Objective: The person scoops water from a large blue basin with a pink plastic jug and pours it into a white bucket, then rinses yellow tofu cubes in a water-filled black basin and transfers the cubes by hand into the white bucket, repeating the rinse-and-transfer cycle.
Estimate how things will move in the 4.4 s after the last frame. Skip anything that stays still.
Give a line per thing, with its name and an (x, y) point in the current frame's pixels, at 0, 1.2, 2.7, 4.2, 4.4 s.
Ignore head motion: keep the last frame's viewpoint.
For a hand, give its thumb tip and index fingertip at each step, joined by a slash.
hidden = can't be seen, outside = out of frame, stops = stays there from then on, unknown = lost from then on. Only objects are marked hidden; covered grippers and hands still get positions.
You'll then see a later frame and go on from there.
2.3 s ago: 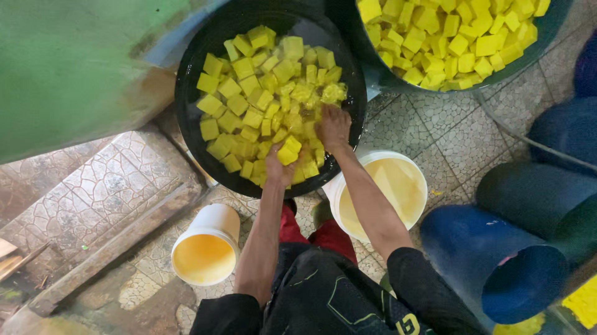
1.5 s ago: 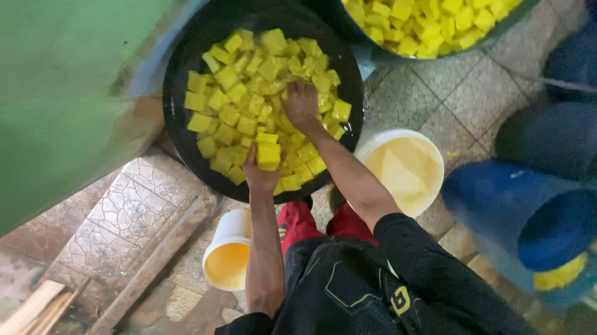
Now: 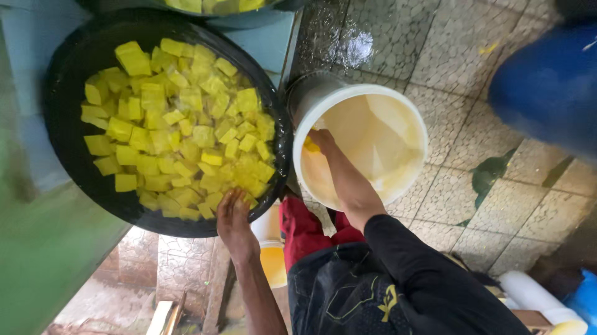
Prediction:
handful of yellow tofu cubes: (312, 143) hidden hidden (326, 137) (326, 137)
handful of yellow tofu cubes: hidden (214, 153) (206, 186) (351, 171) (353, 173)
left hand: (242, 202)/(232, 190) (217, 154)/(206, 147) (179, 177)/(198, 157) (328, 135)/(354, 128) (326, 137)/(353, 118)
right hand: (304, 117)/(307, 123) (231, 143)/(223, 124) (203, 200)/(189, 175) (338, 197)/(358, 148) (343, 203)/(356, 155)

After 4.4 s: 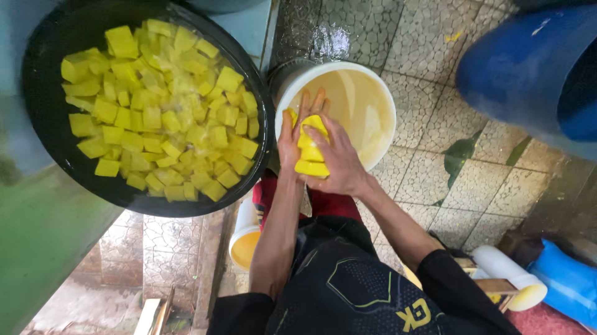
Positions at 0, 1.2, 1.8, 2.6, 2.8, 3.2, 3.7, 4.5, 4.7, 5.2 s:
handful of yellow tofu cubes: hidden hidden (205, 152) (158, 176) (159, 175) (169, 172) (337, 114) hidden hidden hidden
left hand: (289, 115)/(313, 98) (230, 140)/(217, 121) (186, 152)/(193, 139) (142, 176)/(140, 163) (141, 179)/(139, 165) (150, 174)/(156, 152) (274, 133)/(266, 109) (227, 157)/(219, 150) (247, 131)/(220, 126) (198, 146)/(197, 133)
right hand: (303, 172)/(311, 127) (246, 137)/(224, 128) (214, 151)/(216, 134) (153, 130)/(121, 114) (156, 128)/(131, 115) (172, 193)/(161, 167) (325, 118)/(324, 100) (330, 108)/(339, 95) (261, 125)/(258, 107) (229, 132)/(218, 112)

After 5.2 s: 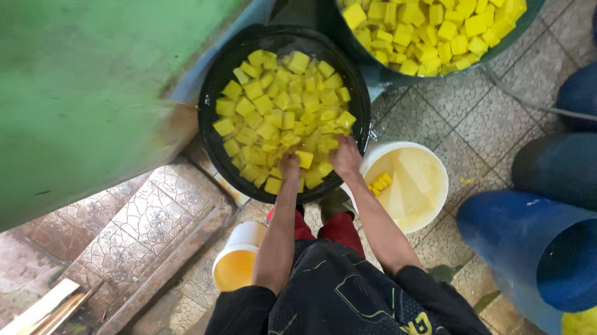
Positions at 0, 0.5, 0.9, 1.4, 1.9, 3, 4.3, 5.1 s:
handful of yellow tofu cubes: (303, 159) (262, 160) (250, 150) (250, 150) (250, 155) (389, 170) hidden hidden
left hand: (300, 146)/(300, 139) (248, 148)/(256, 140) (229, 135)/(239, 127) (231, 138)/(238, 126) (226, 147)/(238, 139) (365, 170)/(364, 166) (303, 130)/(299, 117) (267, 105)/(274, 100)
right hand: (329, 149)/(330, 133) (272, 142)/(281, 122) (249, 131)/(257, 117) (255, 139)/(261, 126) (264, 123)/(265, 103) (383, 172)/(390, 161) (318, 146)/(317, 135) (294, 78)/(314, 63)

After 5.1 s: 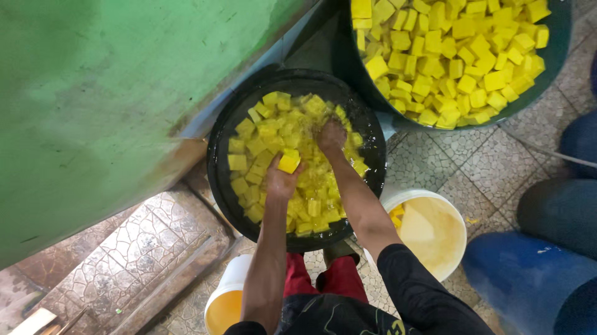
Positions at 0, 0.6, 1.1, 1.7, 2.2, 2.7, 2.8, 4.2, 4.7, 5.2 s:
handful of yellow tofu cubes: (289, 162) (291, 162) (286, 173) (389, 221) hidden hidden hidden hidden hidden hidden
handful of yellow tofu cubes: hidden hidden hidden hidden hidden hidden hidden (276, 183) (272, 195) (358, 216)
left hand: (279, 146)/(286, 142) (280, 142)/(293, 141) (271, 159)/(282, 154) (395, 203)/(392, 186) (339, 219)/(334, 208) (324, 199)/(321, 178) (324, 193)/(328, 170) (256, 168)/(272, 162) (253, 185)/(263, 175) (349, 198)/(357, 193)
right hand: (308, 121)/(329, 107) (305, 103)/(313, 85) (299, 148)/(305, 134) (398, 218)/(399, 208) (380, 186)/(390, 181) (416, 209)/(423, 204) (390, 200)/(396, 190) (285, 147)/(294, 129) (291, 180)/(294, 164) (353, 217)/(374, 194)

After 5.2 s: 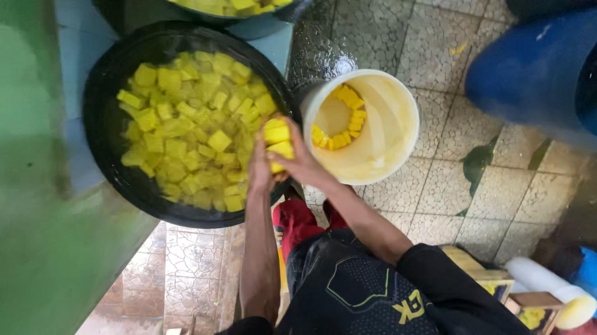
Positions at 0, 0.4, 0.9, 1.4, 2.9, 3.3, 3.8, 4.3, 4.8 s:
handful of yellow tofu cubes: (278, 145) (352, 133) (281, 158) (268, 180) hidden hidden hidden hidden hidden
handful of yellow tofu cubes: hidden hidden hidden hidden (189, 172) (180, 185) (200, 171) (339, 132) (322, 117)
left hand: (256, 135)/(270, 121) (336, 124)/(335, 115) (266, 162)/(268, 152) (253, 187)/(255, 175) (174, 175)/(176, 159) (157, 196)/(162, 177) (177, 182)/(189, 156) (309, 122)/(299, 100) (274, 170)/(268, 159)
right hand: (268, 152)/(280, 114) (353, 144)/(364, 114) (305, 123)/(305, 117) (308, 120)/(309, 114) (192, 168)/(188, 156) (169, 150)/(166, 129) (203, 188)/(197, 155) (340, 126)/(342, 108) (311, 118)/(311, 107)

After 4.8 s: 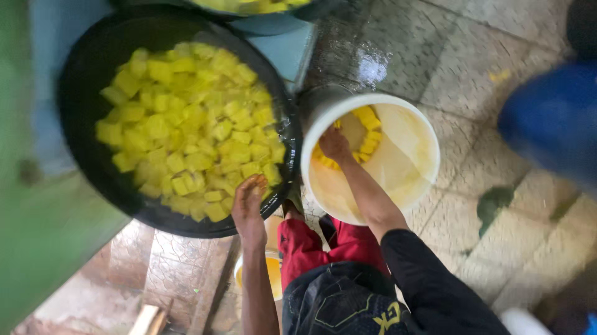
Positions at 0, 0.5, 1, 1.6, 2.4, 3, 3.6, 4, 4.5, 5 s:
handful of yellow tofu cubes: hidden hidden hidden (207, 160) (188, 166) (171, 182) (191, 172) (319, 166) (351, 129) hidden
left hand: (258, 191)/(254, 176) (238, 155)/(214, 147) (237, 138)/(233, 140) (174, 148)/(185, 133) (167, 160)/(170, 147) (148, 179)/(149, 164) (168, 177)/(175, 155) (295, 147)/(300, 125) (257, 183)/(255, 170) (243, 154)/(234, 147)
right hand: (316, 133)/(318, 120) (315, 116)/(314, 104) (232, 122)/(222, 94) (195, 141)/(187, 117) (190, 131)/(183, 111) (143, 130)/(147, 107) (189, 205)/(188, 159) (316, 157)/(327, 139) (342, 139)/(351, 104) (337, 120)/(342, 113)

